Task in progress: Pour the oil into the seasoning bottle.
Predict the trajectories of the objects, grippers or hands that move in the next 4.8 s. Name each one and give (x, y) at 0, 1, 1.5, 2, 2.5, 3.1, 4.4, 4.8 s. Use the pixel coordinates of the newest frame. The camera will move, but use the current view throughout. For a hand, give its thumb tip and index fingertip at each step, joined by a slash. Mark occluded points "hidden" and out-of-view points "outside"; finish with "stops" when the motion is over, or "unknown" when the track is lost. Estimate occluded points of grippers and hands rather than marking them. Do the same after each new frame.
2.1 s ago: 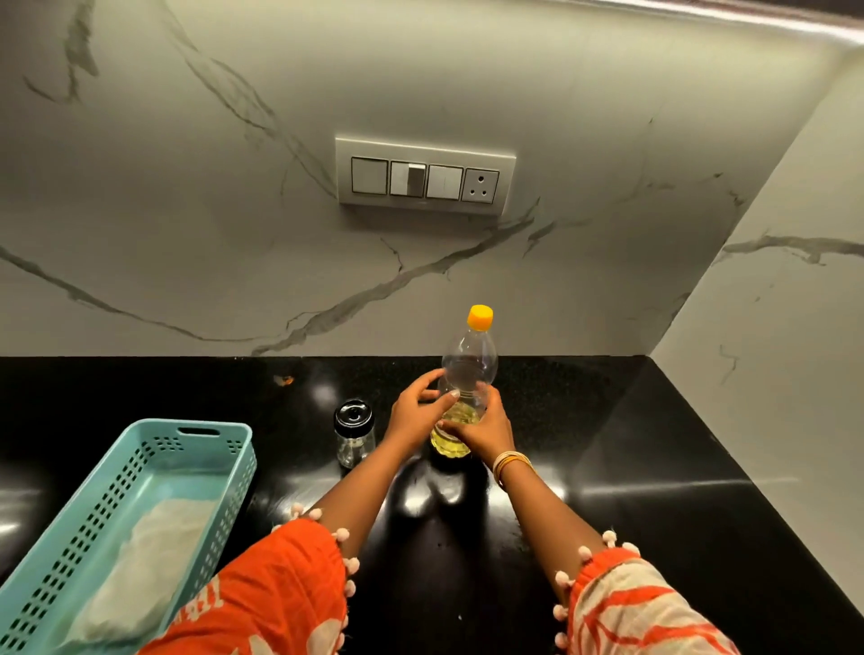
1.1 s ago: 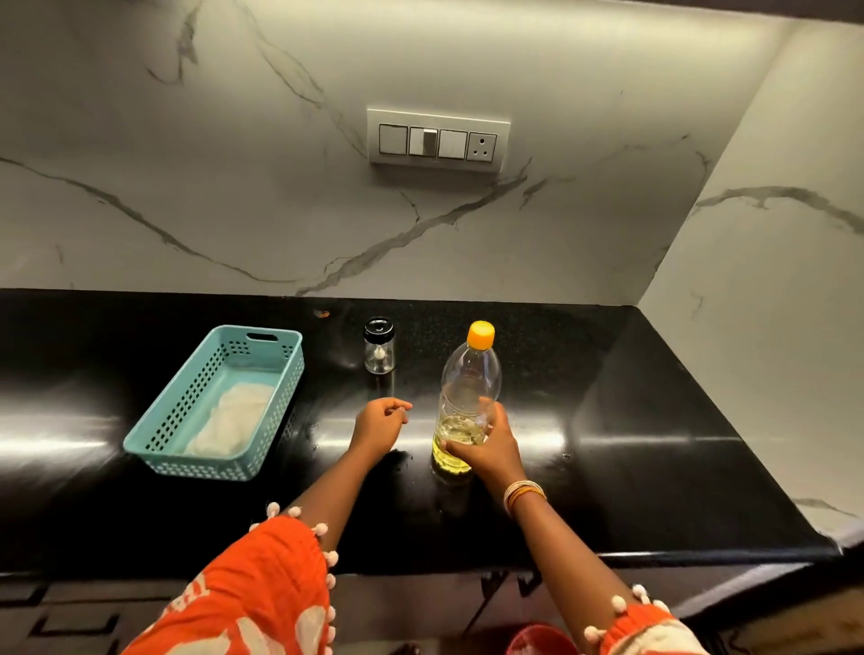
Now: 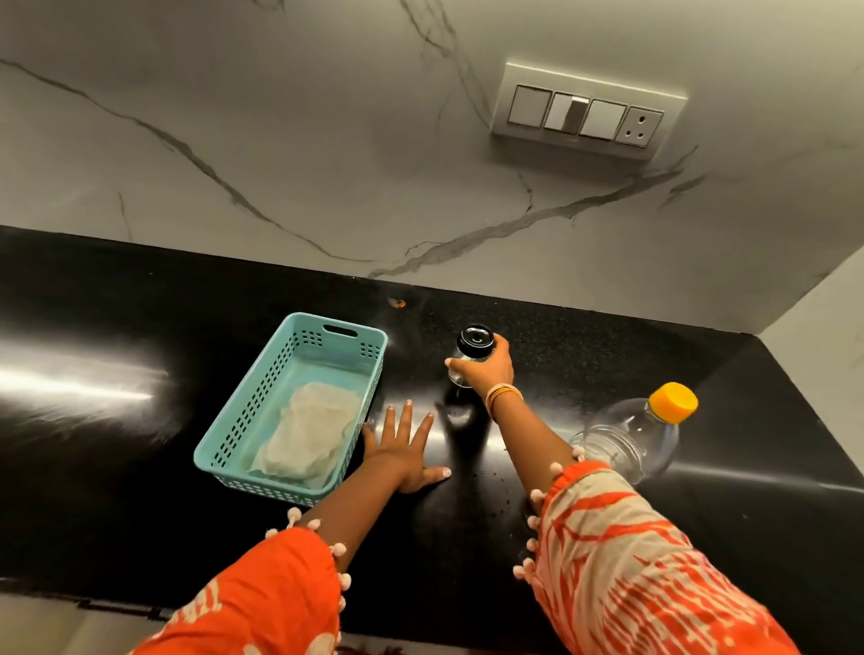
yellow bottle cap: (674, 401) (674, 401) (674, 401) (677, 394) (666, 385) (671, 393) (671, 392) (682, 384)
small glass seasoning bottle: (468, 362) (474, 505) (518, 532) stops
black seasoning bottle lid: (475, 338) (480, 471) (505, 492) stops
left hand: (447, 472)/(426, 413) (414, 470)/(425, 452) (516, 422)/(528, 401) (663, 438)/(651, 399) (666, 442)/(632, 391) (680, 446)/(648, 397) (665, 439)/(650, 396) (672, 441)/(644, 396)
right hand: (447, 362)/(488, 338) (449, 496)/(477, 456) (539, 500)/(531, 472) (667, 396)/(683, 382) (651, 388)/(670, 378) (667, 416)/(657, 362) (661, 403)/(686, 348) (687, 390)/(698, 355)

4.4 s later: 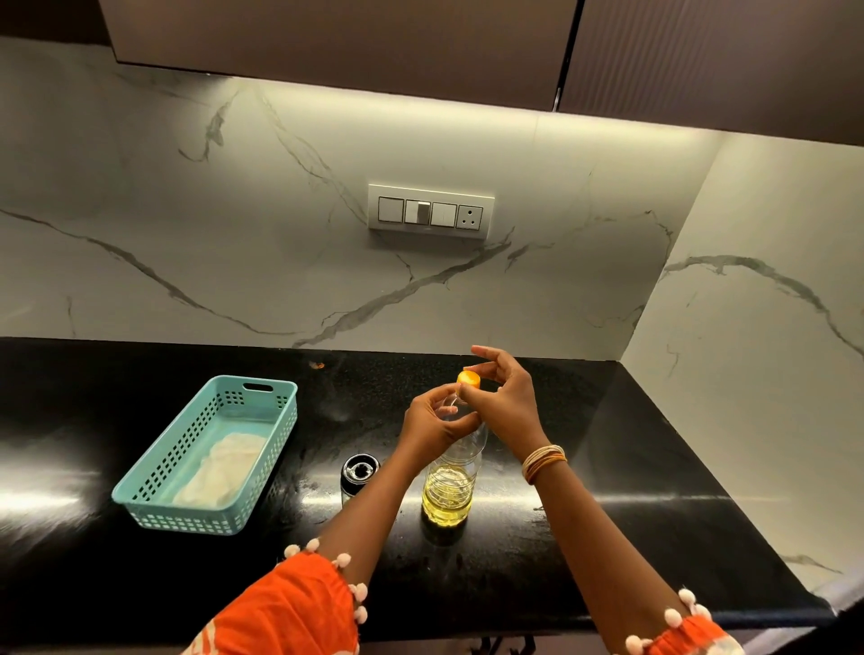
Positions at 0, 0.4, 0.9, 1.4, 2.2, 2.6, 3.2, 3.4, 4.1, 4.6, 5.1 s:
yellow bottle cap: (468, 380) (473, 372) (506, 489) (505, 519) stops
small glass seasoning bottle: (358, 481) (358, 481) (358, 481) (358, 481) (358, 481) (347, 495) (350, 492) (355, 491) (363, 493) stops
black seasoning bottle lid: (359, 469) (359, 469) (359, 469) (359, 469) (359, 469) (349, 470) (356, 452) (369, 454) (446, 521) (496, 530) (494, 533)
left hand: (479, 418)/(471, 391) (482, 418)/(470, 393) (486, 420)/(472, 396) (478, 445)/(458, 395) (358, 516)/(352, 510) (371, 497)/(352, 458) (376, 490)/(362, 453) (370, 495)/(354, 459) (435, 523)/(436, 532) (456, 528)/(460, 531) (435, 524)/(437, 524)
right hand: (458, 386)/(473, 348) (470, 374)/(482, 353) (508, 475)/(504, 489) (505, 504)/(507, 515) (389, 495)/(388, 493) (364, 464)/(357, 461) (371, 450)/(366, 445) (383, 452)/(381, 446) (447, 525)/(438, 533) (501, 544)/(501, 541) (507, 542)/(508, 547)

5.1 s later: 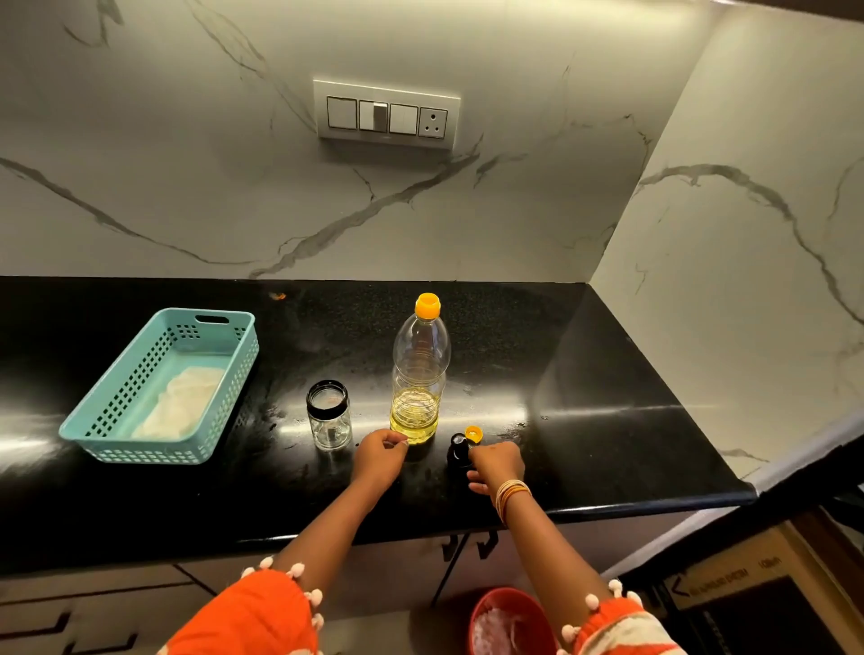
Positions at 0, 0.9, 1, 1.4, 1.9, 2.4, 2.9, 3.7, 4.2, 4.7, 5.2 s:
clear plastic oil bottle: (420, 371) (420, 371) (420, 371) (415, 370) (402, 366) (414, 354) (392, 312) (361, 298) (355, 288) (350, 286) (345, 289)
left hand: (403, 443)/(405, 442) (342, 446)/(330, 441) (336, 436)/(311, 428) (351, 402)/(308, 378) (350, 403)/(324, 380) stops
right hand: (472, 454)/(473, 458) (405, 383)/(450, 343) (395, 380)/(442, 336) (385, 373)/(435, 337) (376, 374)/(401, 343) (401, 384)/(385, 331) (372, 333)/(342, 324) (356, 332)/(320, 326) (350, 326)/(310, 321) (343, 323)/(306, 318) (342, 328)/(303, 322)

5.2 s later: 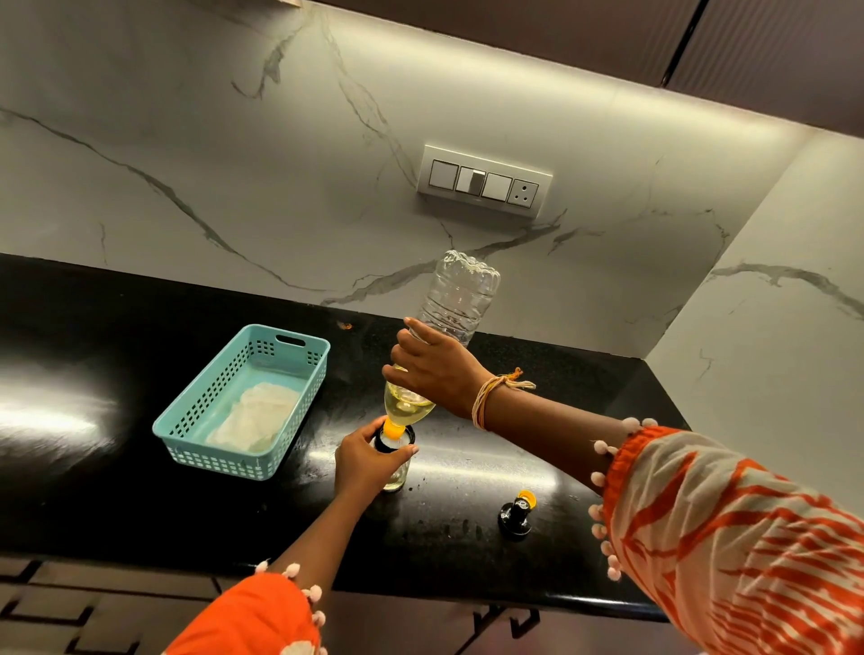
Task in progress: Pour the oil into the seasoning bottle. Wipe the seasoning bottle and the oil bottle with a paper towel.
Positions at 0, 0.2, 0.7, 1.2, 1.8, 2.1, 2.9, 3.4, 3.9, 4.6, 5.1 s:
clear plastic oil bottle: (440, 339) (441, 340) (448, 339) (477, 357) (488, 427) (479, 434) (481, 424) (486, 436) (493, 438) stops
yellow bottle cap: (527, 498) (527, 498) (527, 498) (527, 498) (527, 498) hidden hidden hidden hidden (527, 498) (531, 394)
left hand: (417, 450)/(391, 423) (416, 451)/(392, 424) (417, 450)/(394, 422) (417, 450)/(396, 422) (418, 449)/(398, 420) (416, 452)/(393, 421) (416, 451)/(391, 421) (421, 445)/(387, 413) (496, 386)/(470, 356) (512, 399)/(488, 374) (512, 399)/(487, 372)
right hand: (427, 374)/(393, 362) (429, 375)/(393, 362) (436, 374)/(401, 361) (453, 378)/(424, 363) (471, 445)/(455, 396) (458, 455)/(453, 400) (450, 428)/(483, 388) (448, 442)/(488, 398) (521, 500)/(522, 475) (531, 504)/(517, 491) (522, 393)/(535, 388)

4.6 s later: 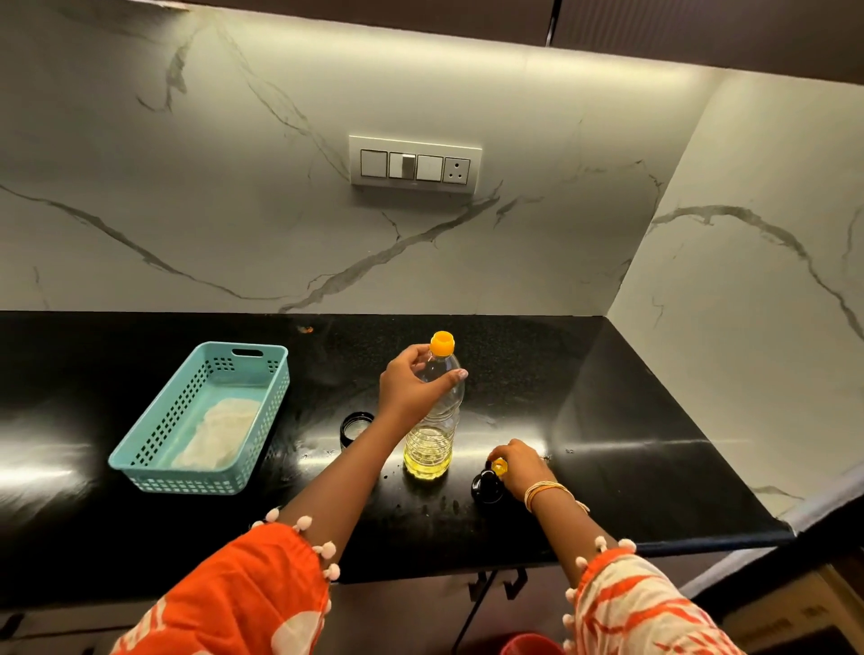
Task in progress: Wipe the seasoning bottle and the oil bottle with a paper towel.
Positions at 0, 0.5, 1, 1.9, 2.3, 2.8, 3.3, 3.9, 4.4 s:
yellow bottle cap: (499, 466) (481, 365) (442, 333) (443, 335) stops
black seasoning bottle lid: (486, 486) (486, 486) (486, 486) (486, 486) (486, 486) (486, 486) (486, 486) (467, 478) (389, 440)
left hand: (460, 373)/(437, 353) (461, 373)/(436, 351) (461, 371)/(439, 347) (459, 372)/(433, 345) (460, 371)/(438, 349) (453, 373)/(430, 343) (444, 450)/(389, 412) (396, 503)/(403, 494) (337, 483)/(342, 470)
right hand: (503, 471)/(490, 461) (473, 366)/(484, 359) (437, 342)/(449, 329) (426, 337)/(448, 331) (439, 349)/(437, 324) (428, 339)/(438, 313) (470, 450)/(493, 431) (440, 492)/(451, 472) (365, 440)/(374, 434)

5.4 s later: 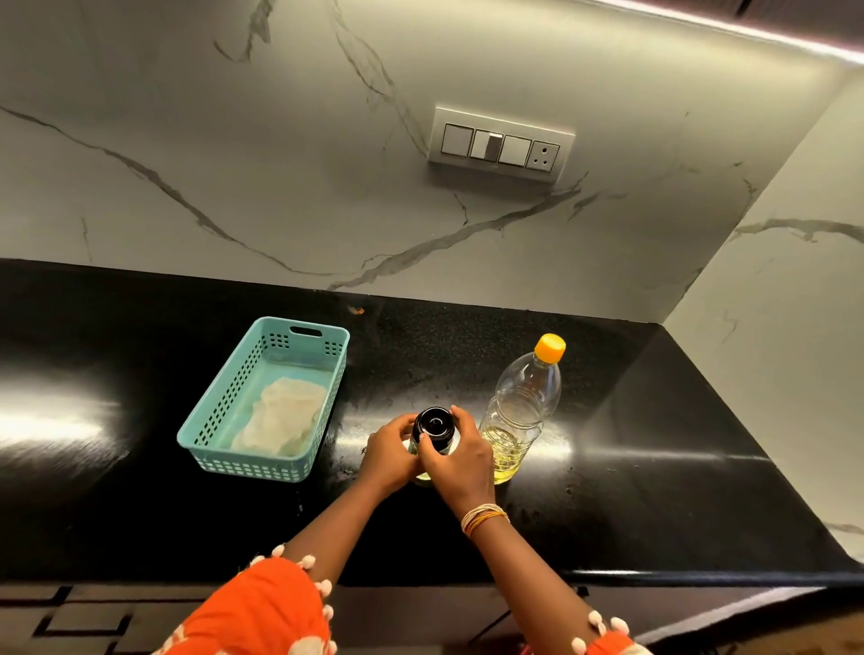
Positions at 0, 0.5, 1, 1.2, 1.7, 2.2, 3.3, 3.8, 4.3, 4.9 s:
small glass seasoning bottle: (431, 446) (399, 436) (389, 442) (389, 442) (389, 442) (389, 442) (397, 435) (395, 430) (409, 372) (415, 363)
black seasoning bottle lid: (435, 423) (401, 412) (401, 412) (401, 412) hidden hidden (404, 413) (399, 402) (416, 331) (421, 320)
white paper towel: (279, 416) (279, 416) (279, 416) (279, 416) (294, 417) (303, 358) (448, 414) (440, 442) (431, 352) (448, 333)
left hand: (436, 454)/(431, 426) (399, 453)/(390, 404) (364, 417)/(372, 396) (311, 392)/(323, 376) (283, 398)/(264, 391) (285, 354)/(283, 360) (386, 444)/(392, 415) (414, 443)/(401, 416) (414, 342)/(428, 355) (404, 329)/(429, 345)
right hand: (422, 435)/(449, 407) (413, 431)/(424, 402) (396, 413)/(407, 381) (389, 385)/(394, 362) (343, 359)/(338, 353) (297, 373)/(306, 333) (448, 408)/(441, 398) (447, 422)/(437, 417) (426, 376)/(433, 343) (425, 355)/(441, 326)

